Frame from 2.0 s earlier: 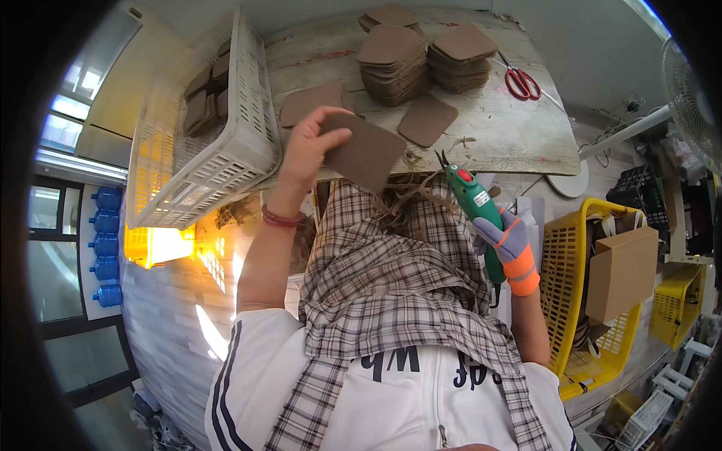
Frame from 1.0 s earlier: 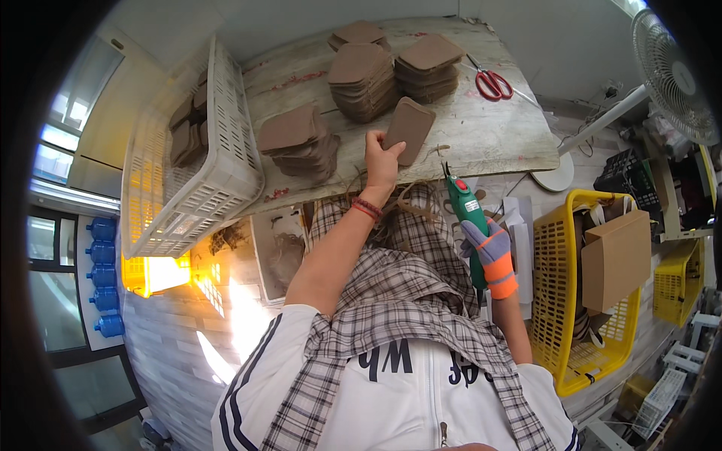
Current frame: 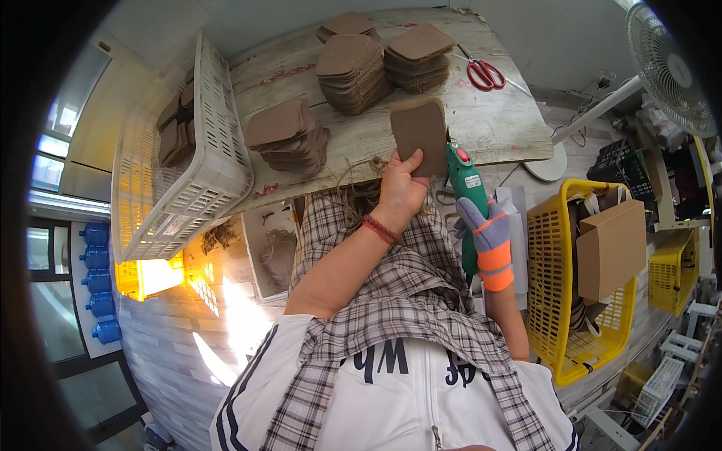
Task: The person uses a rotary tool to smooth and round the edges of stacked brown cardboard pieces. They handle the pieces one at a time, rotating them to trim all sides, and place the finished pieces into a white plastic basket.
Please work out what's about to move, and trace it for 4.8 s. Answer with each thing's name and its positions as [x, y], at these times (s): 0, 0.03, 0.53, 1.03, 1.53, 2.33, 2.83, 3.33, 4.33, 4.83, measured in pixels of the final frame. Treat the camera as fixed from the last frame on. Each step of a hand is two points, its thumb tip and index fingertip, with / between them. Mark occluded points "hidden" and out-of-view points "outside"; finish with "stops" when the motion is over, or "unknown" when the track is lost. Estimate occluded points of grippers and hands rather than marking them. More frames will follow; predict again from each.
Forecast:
green electric cutter: [468, 186] [468, 186] [477, 186] [465, 209] [454, 206] [445, 222] [438, 221] [451, 201] [463, 155] [459, 155]
brown cardboard piece: [420, 138] [420, 139] [420, 153] [396, 169] [391, 192] [375, 198] [383, 215] [356, 216] [272, 126] hidden
small stack of trimmed cardboard pieces: [281, 131] [281, 131] [281, 131] [281, 131] [281, 131] [281, 131] [281, 131] [281, 131] [281, 131] [280, 149]
left hand: [420, 149]/[421, 135] [422, 151]/[422, 136] [411, 164]/[411, 148] [382, 174]/[389, 160] [381, 192]/[385, 175] [374, 186]/[373, 174] [385, 206]/[397, 171] [347, 205]/[352, 186] [266, 120]/[259, 102] [277, 160]/[285, 117]
right hand: [461, 202]/[464, 201] [462, 201]/[464, 201] [471, 202]/[474, 201] [463, 230]/[468, 218] [452, 225]/[456, 218] [446, 242]/[451, 235] [439, 240]/[444, 233] [450, 218]/[453, 213] [462, 170]/[467, 170] [458, 168]/[463, 167]

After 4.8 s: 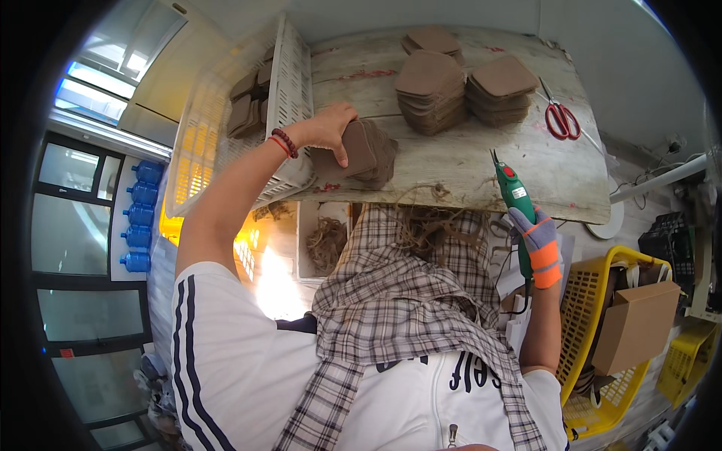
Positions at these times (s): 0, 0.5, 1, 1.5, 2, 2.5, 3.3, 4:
green electric cutter: [516, 197] [501, 195] [465, 191] [440, 171] [441, 171] [479, 184] [487, 197] [487, 192]
stack of trimmed cardboard pieces: [373, 167] [369, 162] [378, 154] [373, 157] [382, 161] [214, 149] [210, 168] [232, 176]
small stack of trimmed cardboard pieces: [347, 149] [366, 125] stops
left hand: [342, 158]/[358, 118] [357, 166]/[367, 138] [382, 173]/[379, 135] [391, 180]/[374, 129] [385, 172]/[385, 137] [237, 160]/[216, 124] [214, 167]/[204, 158] [224, 173]/[233, 173]
right hand: [511, 210]/[516, 209] [497, 208]/[503, 208] [458, 206]/[470, 206] [434, 186]/[452, 185] [436, 185]/[453, 183] [474, 198]/[481, 195] [484, 210]/[490, 212] [483, 204]/[490, 208]

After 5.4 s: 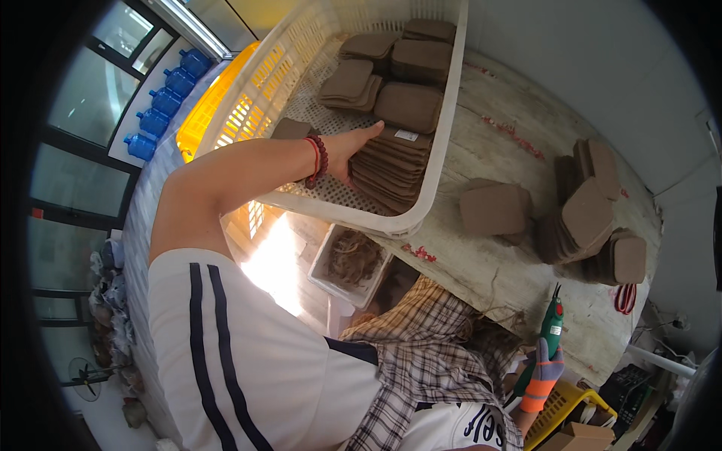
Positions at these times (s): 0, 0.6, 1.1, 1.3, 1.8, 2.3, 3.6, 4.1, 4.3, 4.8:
green electric cutter: [552, 328] [552, 334] [553, 354] [559, 367] [557, 373] [558, 360] [549, 360] [544, 368] [542, 366] [541, 372]
stack of trimmed cardboard pieces: [293, 131] [293, 131] [293, 131] [293, 131] [293, 131] [293, 131] [349, 158] [368, 158] [366, 158] [377, 153]
tall stack of untrimmed cardboard pieces: [391, 167] [379, 159] [590, 305] [566, 334] [555, 305] stops
left hand: [385, 124]/[381, 156] [373, 130]/[374, 139] [498, 240]/[533, 240] [541, 335]/[558, 344] [520, 294]/[530, 304] [278, 116]/[277, 117] [362, 157]/[353, 150] [400, 157]/[397, 159] [394, 155]/[394, 157] [414, 148]/[412, 154]
right hand: [542, 340]/[543, 342] [544, 344]/[545, 345] [539, 363]/[544, 360] [545, 375]/[548, 373] [546, 382]/[550, 378] [549, 368]/[547, 369] [541, 368]/[540, 370] [536, 374]/[537, 374] [534, 372]/[535, 372] [531, 379]/[533, 377]

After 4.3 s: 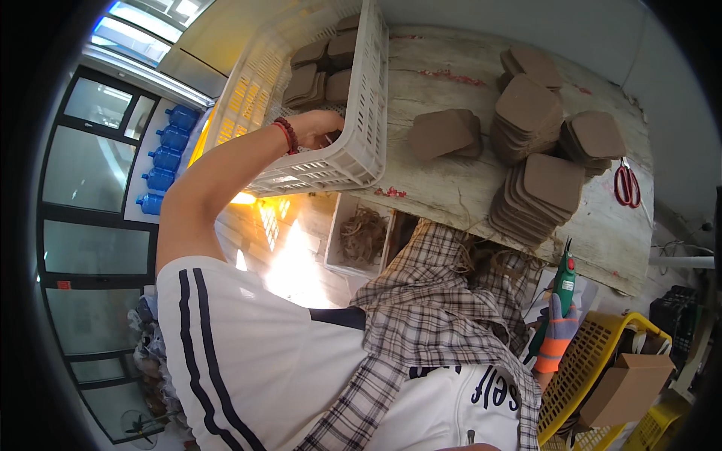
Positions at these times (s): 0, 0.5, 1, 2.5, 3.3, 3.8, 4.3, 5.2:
green electric cutter: [563, 288] [562, 293] [563, 294] [558, 290] [560, 290] [558, 291] [549, 291] [546, 288]
left hand: [351, 125]/[355, 128] [365, 113]/[369, 121] [361, 105]/[362, 116] [361, 122]/[359, 125] [354, 120]/[346, 98] [327, 74]/[317, 61] [439, 146]/[431, 116] [448, 149]/[437, 119]
right hand: [556, 296]/[558, 297] [552, 303]/[555, 301] [554, 302]/[557, 302] [550, 299]/[551, 299] [552, 299]/[554, 299] [550, 301]/[553, 300] [538, 302]/[545, 299] [534, 301]/[542, 297]

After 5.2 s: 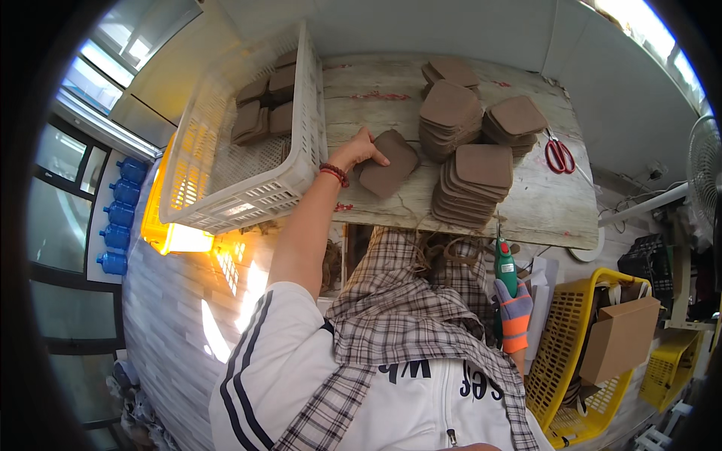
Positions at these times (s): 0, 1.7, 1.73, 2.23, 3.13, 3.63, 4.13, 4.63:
green electric cutter: [507, 271] [498, 243] [498, 244] [500, 254] [492, 258] [495, 269] [496, 281] [500, 273]
small stack of trimmed cardboard pieces: [387, 163] [229, 135] [233, 141] [257, 158] [263, 164] hidden hidden hidden
left hand: [387, 163]/[373, 139] [231, 126]/[210, 115] [233, 132]/[211, 121] [269, 165]/[258, 156] [280, 160]/[265, 153] [315, 113]/[316, 101] [467, 167]/[480, 137] [454, 169]/[453, 145]
right hand: [497, 284]/[505, 280] [494, 258]/[499, 255] [495, 259]/[500, 257] [495, 270]/[500, 266] [486, 274]/[492, 270] [486, 282]/[496, 277] [487, 295]/[500, 290] [489, 286]/[501, 281]

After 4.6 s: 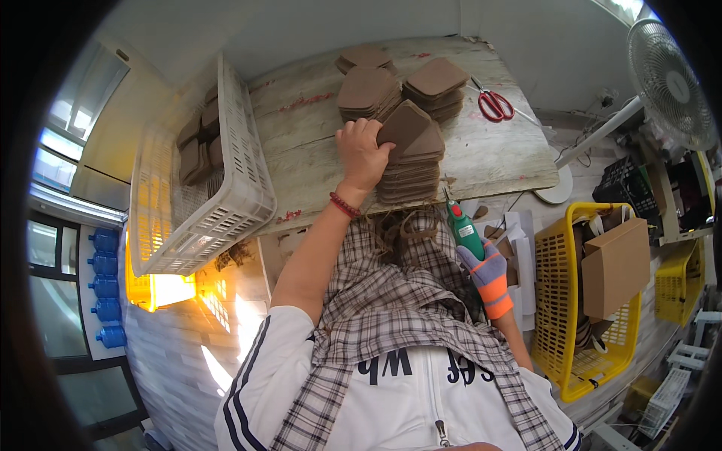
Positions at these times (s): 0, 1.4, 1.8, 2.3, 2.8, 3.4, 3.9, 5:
green electric cutter: [466, 235] [464, 207] [474, 215] [464, 238] [450, 235] [443, 247] [430, 244] [462, 242]
brown cardboard piece: [403, 129] [416, 176] [415, 187] [397, 202] [390, 224] [371, 225] [381, 245] [320, 187]
left hand: [388, 147]/[379, 124] [421, 191]/[417, 172] [411, 201]/[409, 181] [385, 210]/[392, 194] [378, 227]/[387, 211] [366, 213]/[364, 203] [382, 235]/[383, 225] [405, 149]/[403, 116]
right hand: [458, 250]/[470, 243] [458, 223]/[463, 219] [469, 231]/[472, 227] [460, 258]/[469, 243] [448, 253]/[454, 243] [445, 265]/[449, 255] [430, 260]/[435, 249] [457, 260]/[463, 255]

